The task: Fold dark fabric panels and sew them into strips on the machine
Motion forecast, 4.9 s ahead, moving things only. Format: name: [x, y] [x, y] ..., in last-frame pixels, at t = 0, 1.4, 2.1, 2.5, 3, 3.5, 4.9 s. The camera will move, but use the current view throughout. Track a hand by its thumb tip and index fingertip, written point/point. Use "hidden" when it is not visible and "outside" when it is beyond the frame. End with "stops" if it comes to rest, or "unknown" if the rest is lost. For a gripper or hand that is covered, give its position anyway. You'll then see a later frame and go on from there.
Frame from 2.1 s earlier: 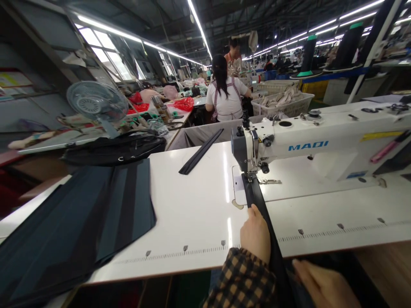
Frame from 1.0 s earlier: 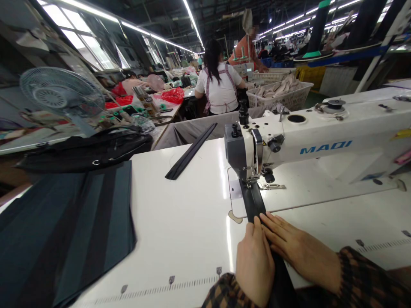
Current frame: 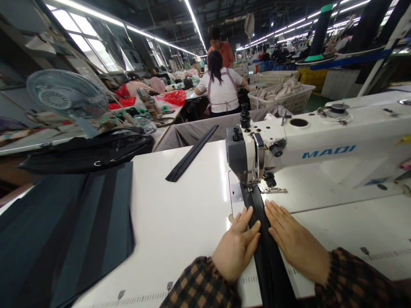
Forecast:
dark folded fabric strip: [265, 244] [263, 238] [259, 237] [258, 231] [256, 216] [255, 205] [256, 201]
left hand: [257, 236]/[264, 223] [260, 232]/[265, 224] [255, 229]/[259, 210] [255, 223]/[257, 205] [254, 218]/[256, 202] [252, 219]/[257, 201] [255, 230]/[260, 225]
right hand: [271, 232]/[264, 210] [269, 233]/[257, 216] [261, 230]/[255, 209] [264, 227]/[254, 209] [263, 223]/[252, 206] [261, 222]/[253, 204] [270, 229]/[263, 226]

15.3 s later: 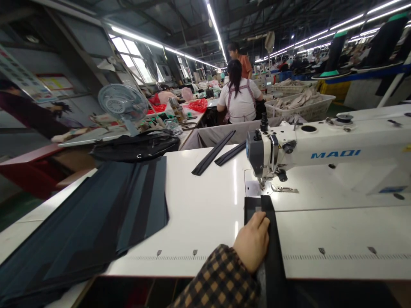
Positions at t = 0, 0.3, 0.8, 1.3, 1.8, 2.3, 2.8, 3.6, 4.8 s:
dark fabric panel: [270, 252] [284, 253] [284, 242] [285, 246] [276, 252] [276, 253] [276, 238] [276, 232] [280, 264]
left hand: [264, 229]/[271, 222] [279, 235]/[285, 229] [275, 235]/[282, 222] [276, 236]/[281, 216] [258, 229]/[257, 214] [263, 224]/[264, 208] [262, 215]/[262, 197] [264, 205]/[263, 190] [279, 302]/[280, 298]

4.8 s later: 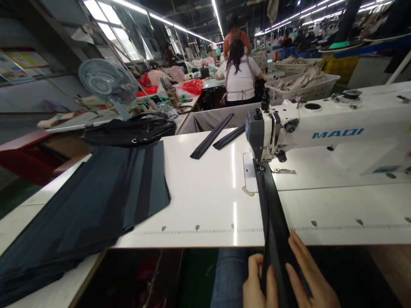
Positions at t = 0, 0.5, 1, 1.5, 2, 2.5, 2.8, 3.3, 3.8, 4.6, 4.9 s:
dark fabric panel: [275, 235] [282, 239] [277, 214] [273, 207] [269, 209] [269, 212] [268, 211] [268, 210] [269, 210] [267, 204] [265, 198]
left hand: [273, 265]/[273, 262] [286, 307]/[291, 294] [267, 202]/[261, 190] [263, 206]/[263, 190] [261, 192]/[267, 189] [262, 195]/[266, 182] [261, 193]/[267, 179] [257, 188]/[262, 174] [262, 184]/[269, 172] [262, 188]/[266, 181] [261, 182]/[264, 180]
right hand: [292, 272]/[292, 243] [299, 300]/[290, 280] [303, 230]/[294, 227] [275, 204]/[266, 188] [273, 205]/[266, 188] [269, 199]/[263, 182] [268, 196]/[262, 180] [269, 193]/[259, 178] [271, 192]/[260, 176] [268, 193]/[262, 179] [268, 193]/[262, 179]

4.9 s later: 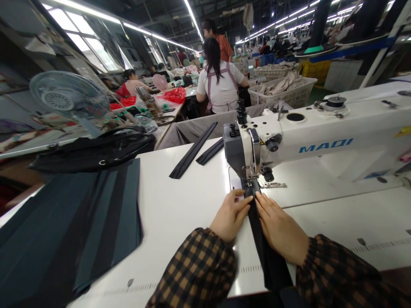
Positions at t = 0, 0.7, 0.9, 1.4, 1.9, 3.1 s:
dark fabric panel: [258, 227] [254, 207] [253, 198] [251, 195] [252, 193] [251, 191]
right hand: [261, 219]/[253, 201] [259, 217]/[252, 200] [260, 216]/[251, 199] [260, 213]/[251, 196] [264, 210]/[257, 208] [260, 206]/[258, 206]

